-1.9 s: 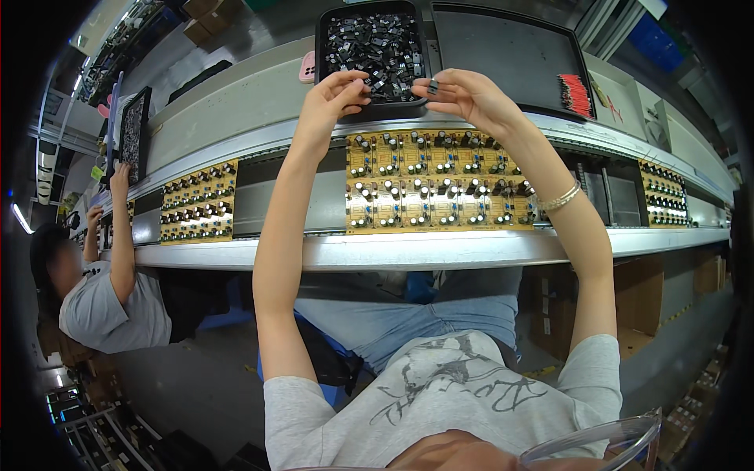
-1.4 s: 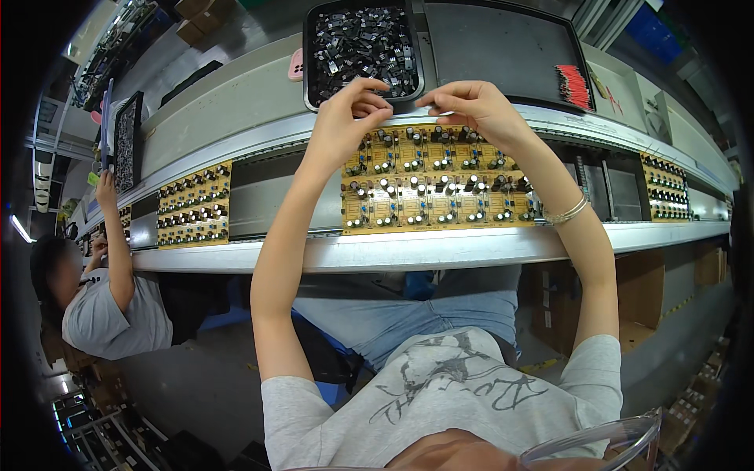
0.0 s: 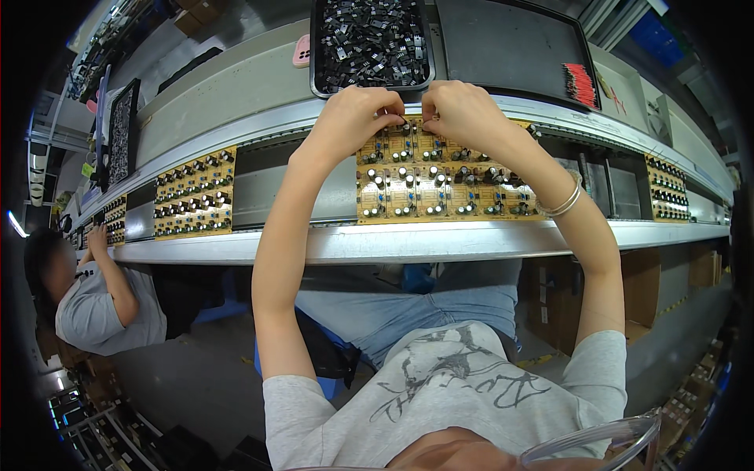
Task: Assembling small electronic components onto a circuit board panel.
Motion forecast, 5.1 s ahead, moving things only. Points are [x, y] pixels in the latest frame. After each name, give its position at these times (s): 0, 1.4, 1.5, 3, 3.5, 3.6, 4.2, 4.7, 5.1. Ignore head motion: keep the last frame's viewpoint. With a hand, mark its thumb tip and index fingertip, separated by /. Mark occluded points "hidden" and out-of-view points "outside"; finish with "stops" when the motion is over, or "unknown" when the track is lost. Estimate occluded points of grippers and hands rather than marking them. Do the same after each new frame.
small black component: hidden hidden hidden [436, 115] [426, 170] [427, 171] [420, 179] hidden hidden
left hand: [395, 119]/[394, 111] [390, 117]/[391, 105] [383, 104]/[384, 91] [363, 75]/[356, 70] [386, 169]/[393, 160] [385, 175]/[395, 166] [383, 177]/[389, 169] [387, 180]/[388, 172] [392, 179]/[398, 162]
right hand: [432, 123]/[434, 120] [399, 70]/[401, 64] [391, 68]/[391, 64] [447, 122]/[443, 115] [437, 169]/[434, 164] [435, 175]/[431, 168] [432, 179]/[428, 176] [424, 173]/[419, 144] [420, 163]/[411, 130]

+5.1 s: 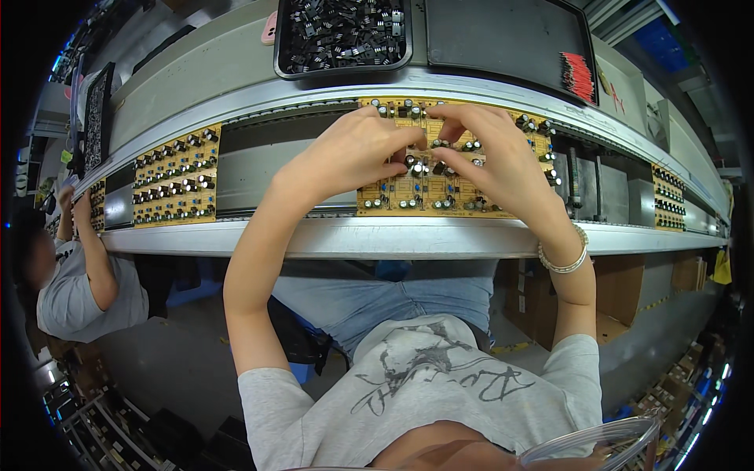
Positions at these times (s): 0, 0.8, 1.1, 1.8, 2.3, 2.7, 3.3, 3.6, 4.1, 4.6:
small black component: hidden hidden hidden [365, 73] [370, 103] [370, 109] [369, 109] [372, 110] [378, 108] hidden
small black component: hidden hidden hidden [452, 86] [447, 110] [442, 114] [432, 124] [417, 132] [381, 145] [368, 164]
left hand: [401, 167]/[411, 149] [340, 68]/[342, 61] [340, 59]/[339, 51] [352, 73]/[360, 71] [365, 107]/[362, 100] [364, 114]/[366, 105] [363, 113]/[366, 104] [365, 113]/[367, 108] [370, 114]/[371, 104] [351, 93]/[359, 85]
right hand: [439, 153]/[433, 115] [360, 51]/[355, 41] [363, 43]/[372, 35] [454, 94]/[451, 83] [450, 117]/[451, 104] [445, 125]/[447, 110] [438, 133]/[436, 118] [425, 140]/[423, 126] [392, 147]/[388, 136] [374, 162]/[374, 158]

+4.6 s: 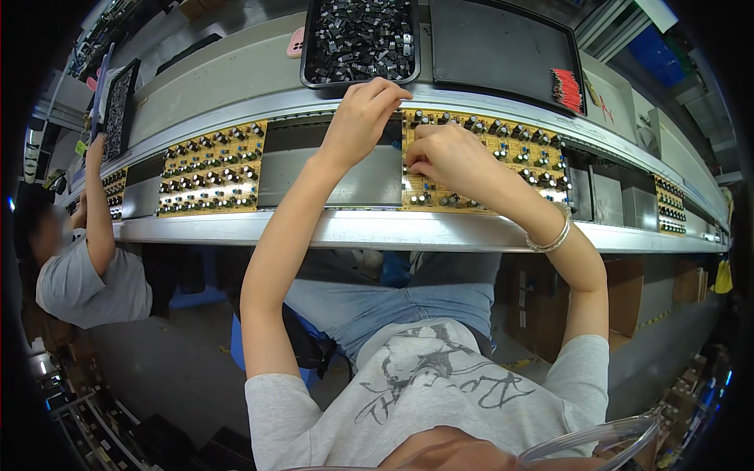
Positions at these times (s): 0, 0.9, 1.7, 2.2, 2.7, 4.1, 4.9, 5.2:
yellow circuit board panel: [489, 161] [488, 169] [392, 160] [402, 159] [397, 163] stops
small bunch of red wires: hidden hidden hidden hidden [538, 68] [466, 114] [443, 87] [444, 89]
left hand: [397, 104]/[404, 97] [508, 403]/[532, 405] [578, 369]/[605, 368] [543, 60]/[537, 51] [535, 67]/[528, 62] [463, 119]/[460, 117] [441, 95]/[439, 95] [443, 99]/[440, 97]
right hand: [415, 166]/[414, 163] [564, 165]/[572, 149] [471, 156]/[470, 124] [467, 146]/[471, 131] [477, 142]/[487, 138] [470, 120]/[469, 115] [473, 108]/[474, 110] [471, 109]/[474, 110]

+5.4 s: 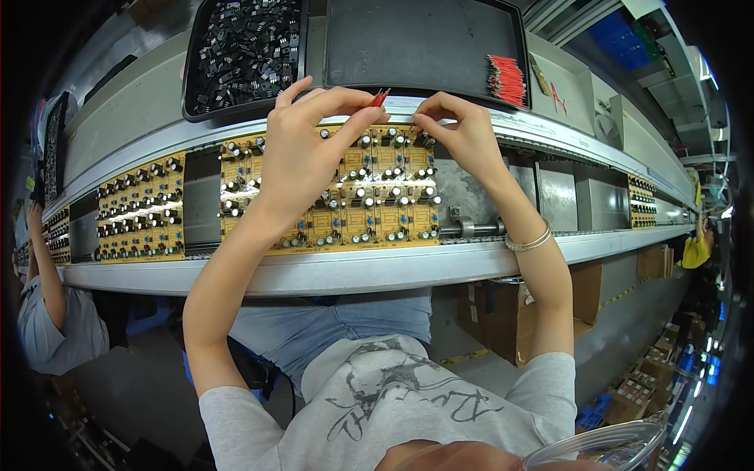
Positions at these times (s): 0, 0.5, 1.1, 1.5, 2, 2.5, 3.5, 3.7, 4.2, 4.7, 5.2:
small bunch of red wires: [378, 99] [390, 118] [364, 99] [363, 99] [367, 107] [323, 69] [323, 75] [324, 82] [297, 62] [294, 64] [300, 72]
short red wire: [413, 122] [417, 118] [389, 114] [411, 120] stops
left hand: [372, 111]/[372, 111] [385, 133]/[383, 132] [363, 113]/[362, 108] [359, 112]/[358, 108] [363, 119]/[360, 117] [326, 83]/[326, 83] [321, 89]/[318, 87] [325, 94]/[320, 95] [294, 76]/[290, 73] [294, 76]/[294, 74] [301, 87]/[293, 83]
right hand: [416, 119]/[419, 115] [424, 121]/[433, 98] [401, 114]/[407, 110] [396, 120]/[403, 117] [390, 125]/[402, 103] [371, 105]/[381, 101] [350, 108]/[363, 86] [329, 96]/[338, 77] [336, 108]/[346, 104] [336, 114]/[345, 110] [334, 116]/[347, 105]

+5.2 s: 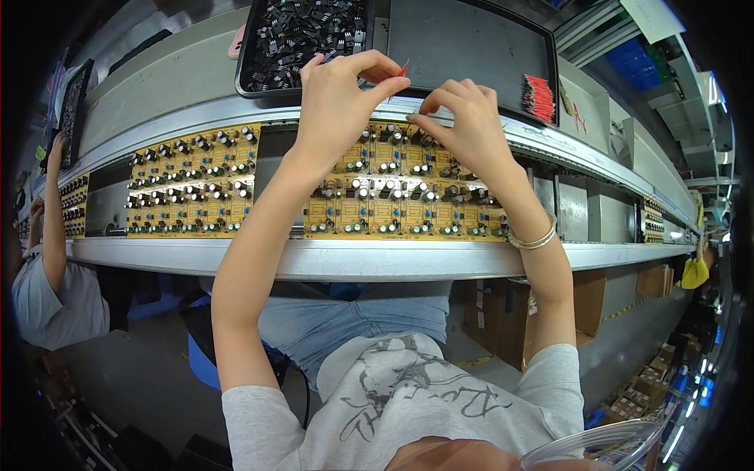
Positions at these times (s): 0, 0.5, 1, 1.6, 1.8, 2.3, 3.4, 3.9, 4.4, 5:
small bunch of red wires: [403, 71] [399, 84] [392, 67] [387, 60] hidden hidden hidden hidden hidden hidden
short red wire: hidden [406, 96] [391, 118] [390, 112] [400, 113] stops
short red wire: hidden hidden hidden hidden [398, 85] [364, 113] [372, 109] [371, 109] [363, 109] hidden
left hand: [403, 84]/[392, 79] [398, 89]/[390, 88] [391, 76]/[384, 72] [384, 72]/[381, 41] [386, 85]/[385, 32] [348, 30]/[334, 10] [340, 32]/[332, 15] [338, 34]/[330, 15] [339, 40]/[335, 21] [503, 66]/[501, 58]
right hand: [418, 116]/[430, 108] [422, 94]/[424, 91] [403, 113]/[404, 110] [404, 103]/[412, 97] [402, 78]/[405, 74] [371, 102]/[378, 102] [380, 101]/[386, 100] [377, 99]/[387, 98] [366, 112]/[369, 105] [306, 168]/[303, 131]

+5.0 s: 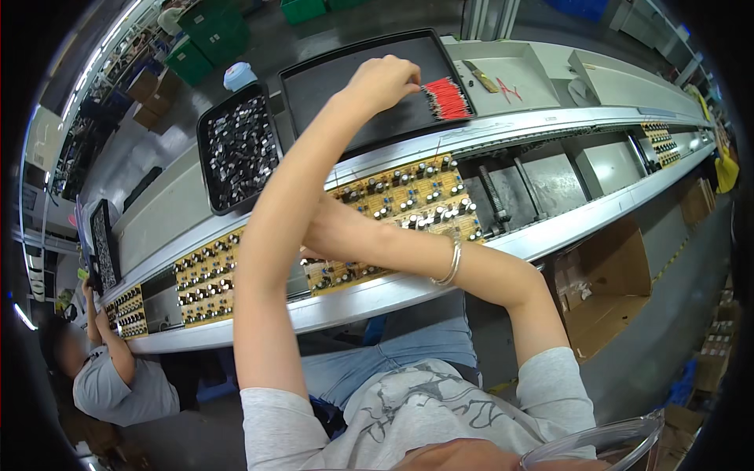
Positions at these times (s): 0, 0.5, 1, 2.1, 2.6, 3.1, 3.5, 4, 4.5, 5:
yellow circuit board panel: [389, 225] [389, 225] [389, 225] [389, 225] [392, 217] [511, 184] [560, 172] [546, 185] stops
yellow circuit board panel: [224, 273] [224, 273] [224, 273] [224, 273] [224, 273] [241, 266] [240, 269] [281, 258] [262, 274] [262, 274]
short red wire: hidden [443, 84] [292, 173] [307, 199] hidden hidden hidden hidden hidden hidden
left hand: [415, 91]/[413, 83] [441, 85]/[433, 78] [286, 175]/[285, 170] [303, 201]/[299, 197] [228, 214]/[218, 202] [188, 271]/[178, 270] [191, 272]/[179, 269] [229, 255]/[203, 239] [247, 157]/[243, 145] [239, 158]/[235, 150]
right hand: [296, 244]/[283, 219] [291, 234]/[274, 212] [299, 297]/[302, 291] [305, 317]/[303, 312] [312, 306]/[312, 273] [431, 244]/[437, 214] [499, 204]/[508, 187] [388, 470]/outside outside/[318, 468] [305, 251]/[288, 239]

